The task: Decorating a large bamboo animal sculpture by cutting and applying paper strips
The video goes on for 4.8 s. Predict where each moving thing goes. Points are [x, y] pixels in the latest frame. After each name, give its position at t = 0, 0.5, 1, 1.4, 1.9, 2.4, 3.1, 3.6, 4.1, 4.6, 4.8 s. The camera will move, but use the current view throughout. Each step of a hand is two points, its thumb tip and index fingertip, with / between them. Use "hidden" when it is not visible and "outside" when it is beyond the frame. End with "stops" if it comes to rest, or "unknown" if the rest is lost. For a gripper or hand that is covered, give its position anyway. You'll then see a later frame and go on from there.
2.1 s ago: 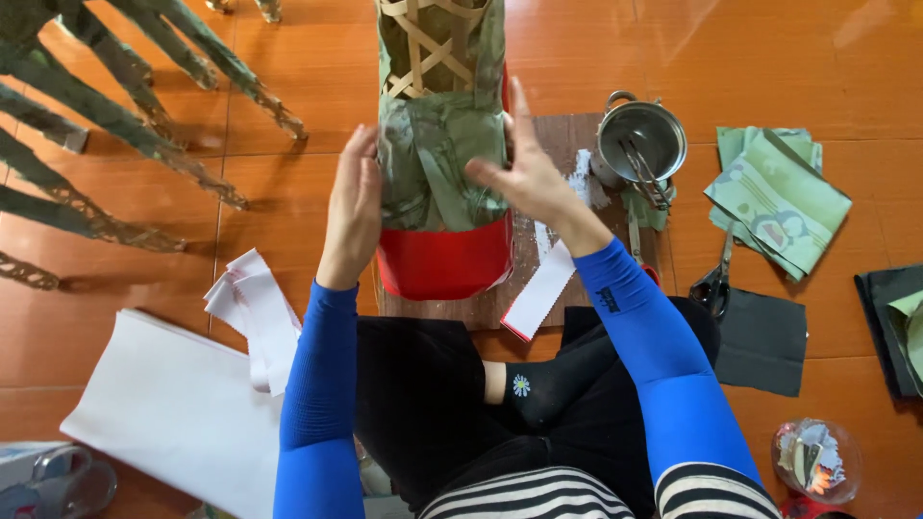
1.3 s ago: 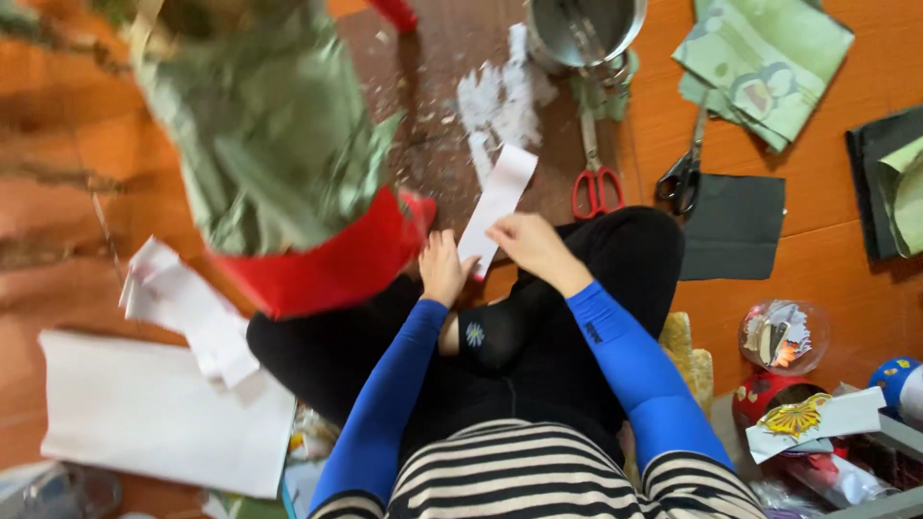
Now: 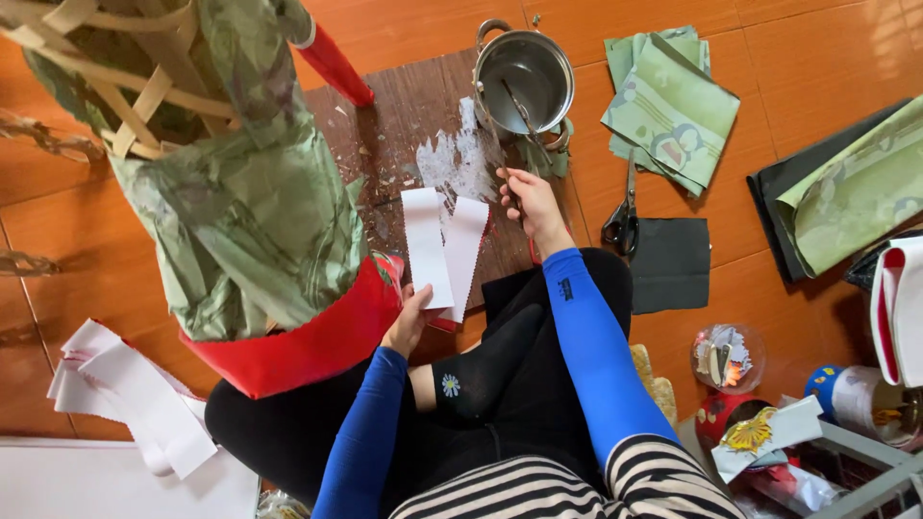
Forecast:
red paper strip with white back: [425, 248] [431, 233] [424, 227] [432, 231] [430, 237] [432, 233] [437, 253] [442, 268] [442, 332] [295, 371] [280, 295]
thin glue brush: [503, 161] [444, 230] [454, 311] [491, 323] [430, 216] [428, 211] [546, 108] stops
left hand: [429, 283]/[424, 282] [437, 282]/[433, 273] [412, 280]/[415, 264] [419, 284]/[420, 276] [438, 294]/[434, 284] [443, 290]/[440, 286] [435, 308]/[439, 300] [430, 320]/[424, 301] [412, 408]/[413, 413] [115, 392]/[151, 380] [73, 279]/[136, 284]
right hand: [511, 176]/[503, 167] [482, 255]/[469, 240] [502, 341]/[486, 324] [524, 350]/[511, 335] [465, 249]/[452, 233] [463, 239]/[452, 225] [501, 225]/[496, 212] [448, 305]/[446, 299] [456, 286]/[456, 281] [464, 226]/[440, 236] [433, 214]/[419, 252]

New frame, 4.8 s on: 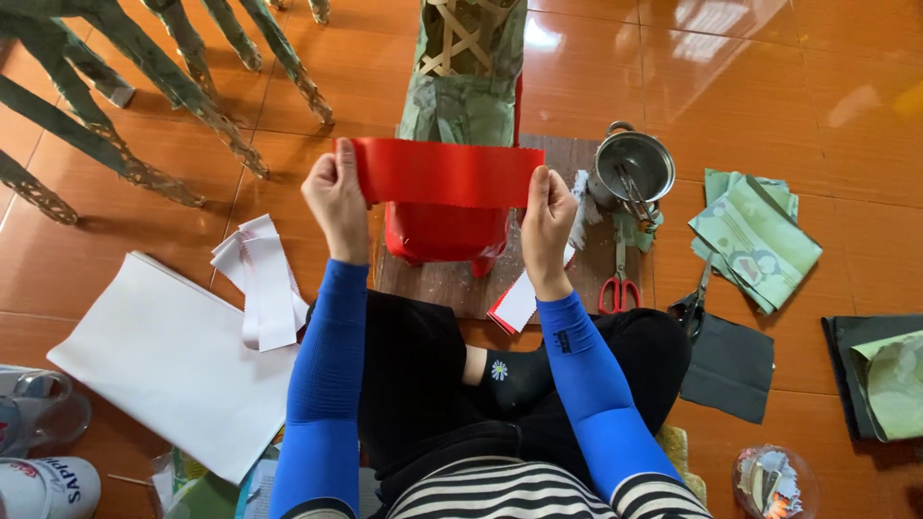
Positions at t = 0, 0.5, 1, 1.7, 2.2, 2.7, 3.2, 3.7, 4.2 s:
red paper strip with white back: [444, 173] [455, 177] [457, 186] [449, 185] [439, 197] [449, 201] stops
red paper strip with white back: [519, 300] [519, 300] [519, 300] [519, 300] [519, 300] [519, 300] [536, 293] [539, 301] [542, 301]
left hand: [338, 146]/[355, 169] [359, 147]/[374, 179] [385, 160]/[390, 184] [367, 178]/[374, 158] [367, 203]/[371, 179] [341, 222]/[354, 191] [518, 323]/[502, 301] [515, 329]/[509, 310] [514, 324]/[511, 309]
right hand: [542, 171]/[522, 203] [540, 180]/[520, 209] [520, 188]/[509, 216] [521, 196]/[528, 165] [495, 224]/[495, 185] [510, 238]/[519, 197] [532, 292]/[533, 276] [597, 214]/[594, 219] [630, 216]/[641, 211]

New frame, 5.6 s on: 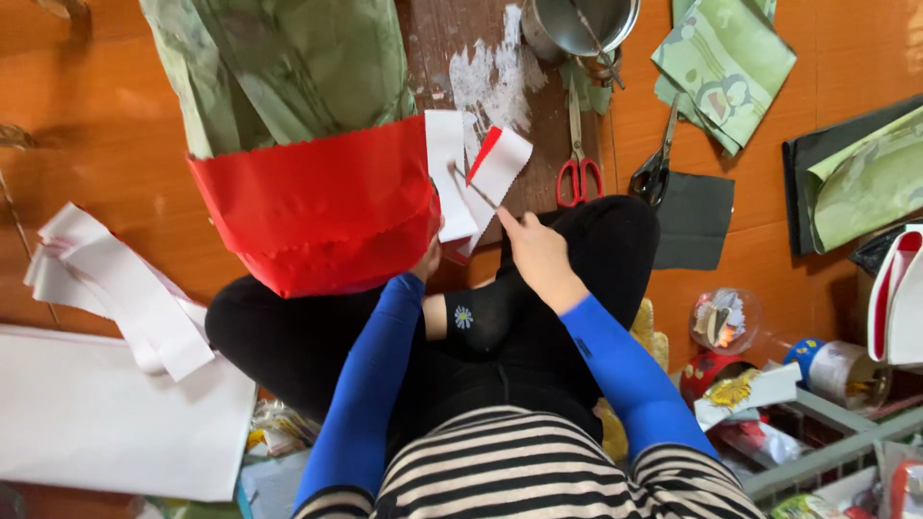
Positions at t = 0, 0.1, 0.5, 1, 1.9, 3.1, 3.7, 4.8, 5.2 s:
red paper strip with white back: [448, 173] [445, 165] [436, 164] [438, 173] [439, 181] [484, 268] [264, 108] [299, 86] [295, 102]
thin glue brush: [477, 190] [476, 218] [481, 260] [446, 143] [604, 19] [610, 43] stops
left hand: [438, 243]/[449, 211] [442, 238]/[443, 208] [431, 201]/[426, 190] [433, 204]/[437, 202] [434, 215]/[436, 208] [457, 294]/[468, 298] [54, 151]/outside [163, 152]/[172, 84] [141, 168]/[166, 87]
right hand: [520, 228]/[498, 206] [525, 255]/[503, 236] [522, 301]/[505, 278] [478, 193]/[464, 166] [592, 70]/[585, 48] [485, 230]/[469, 221] [445, 37]/[419, 22] [412, 80]/[409, 28] [430, 129]/[419, 35]

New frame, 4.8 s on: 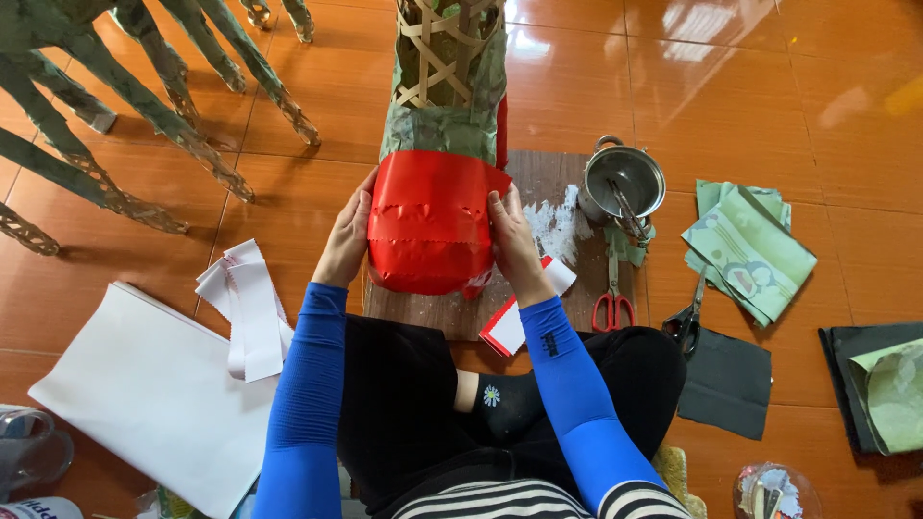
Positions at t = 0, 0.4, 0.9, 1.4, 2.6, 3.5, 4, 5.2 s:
red paper strip with white back: [436, 180] [433, 181] [429, 183] [429, 183] [430, 198] stops
red paper strip with white back: [513, 320] [513, 320] [513, 320] [513, 320] [539, 320] [538, 316] [507, 301] [500, 302]
thin glue brush: [626, 206] [626, 206] [626, 206] [626, 206] [626, 206] [634, 200] hidden [509, 348]
left hand: [365, 190]/[380, 168] [354, 192]/[376, 169] [359, 196]/[376, 171] [360, 197]/[376, 172] [513, 349]/[500, 329] [514, 334]/[506, 332] [504, 330]/[505, 323] [486, 325]/[496, 328]
right hand: [494, 193]/[499, 173] [497, 207]/[502, 167] [484, 216]/[479, 177] [481, 236]/[481, 188] [532, 339]/[539, 308] [633, 238]/[634, 236] [577, 303]/[570, 295] [545, 405]/[531, 382]

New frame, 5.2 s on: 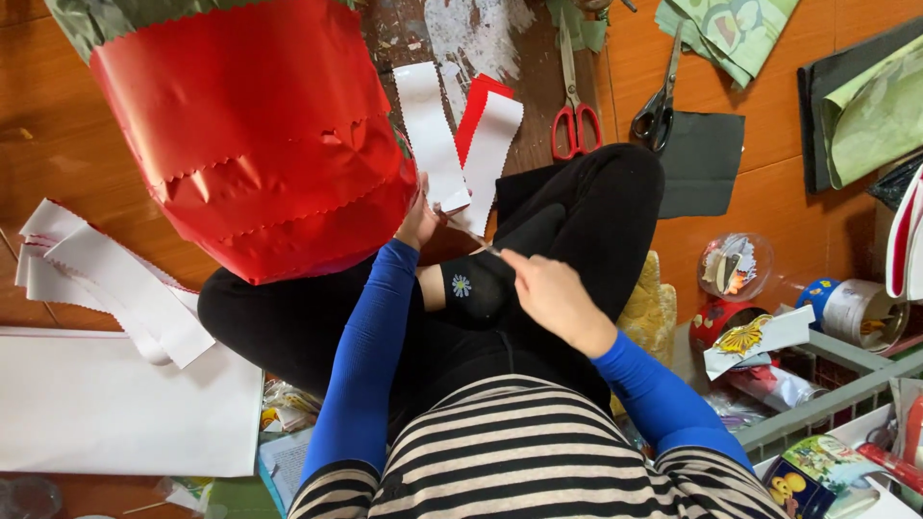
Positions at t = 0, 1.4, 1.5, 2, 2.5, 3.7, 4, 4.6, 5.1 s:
red paper strip with white back: [431, 137] [438, 148] [435, 146] [438, 150] [440, 146] [480, 208] [462, 232] outside outside
thin glue brush: [472, 236] [472, 112] [462, 137] [523, 61] outside stops
left hand: [423, 172]/[436, 169] [432, 178]/[435, 170] [432, 179]/[434, 171] [434, 182]/[434, 172] [435, 179]/[434, 176] [463, 236]/[463, 236] [414, 310]/[417, 313] outside outside
right hand: [523, 273]/[501, 249] [507, 164]/[485, 131] [507, 179]/[483, 148] [531, 103]/[520, 81] [497, 147]/[497, 156] [466, 204]/[459, 178] [501, 167]/[497, 162] outside outside

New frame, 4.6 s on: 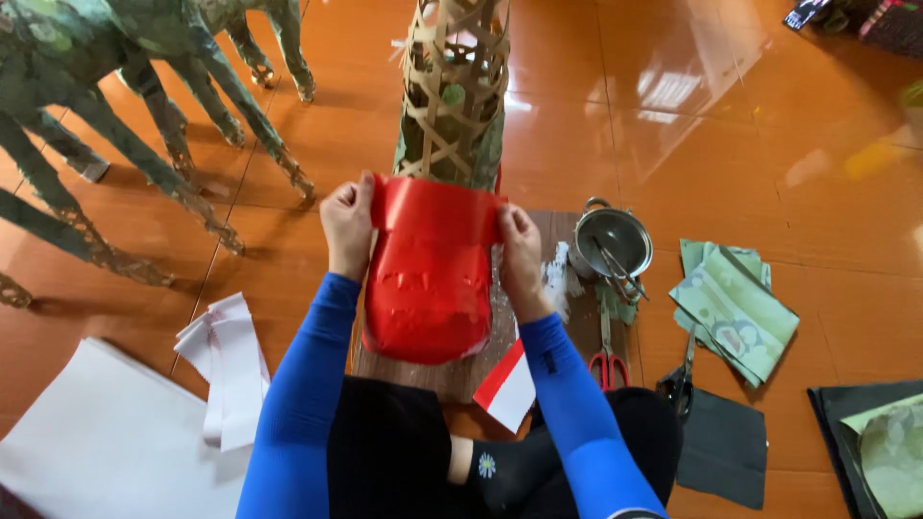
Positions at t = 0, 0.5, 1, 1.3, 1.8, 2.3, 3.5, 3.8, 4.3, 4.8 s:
red paper strip with white back: [513, 391] [513, 391] [513, 391] [513, 391] [513, 391] [535, 370] [542, 358] [520, 338] [521, 336] [512, 337]
thin glue brush: [613, 265] [613, 265] [613, 265] [613, 265] [613, 265] [613, 265] [606, 274] [575, 286] [538, 319] [542, 310]
left hand: [364, 172]/[368, 209] [376, 188]/[382, 192] [362, 197]/[372, 170] [377, 208]/[393, 183] [346, 214]/[358, 192] [487, 395]/[477, 383] [514, 379]/[506, 376] [497, 364]/[493, 366] [504, 367]/[495, 363] [501, 361]/[493, 372]
right hand: [503, 205]/[494, 213] [501, 210]/[486, 205] [520, 218]/[522, 188] [492, 221]/[475, 197] [502, 242]/[494, 210] [528, 367]/[532, 348] [610, 307]/[612, 299] [598, 331]/[590, 322] [562, 367]/[550, 341] [552, 349]/[544, 329]

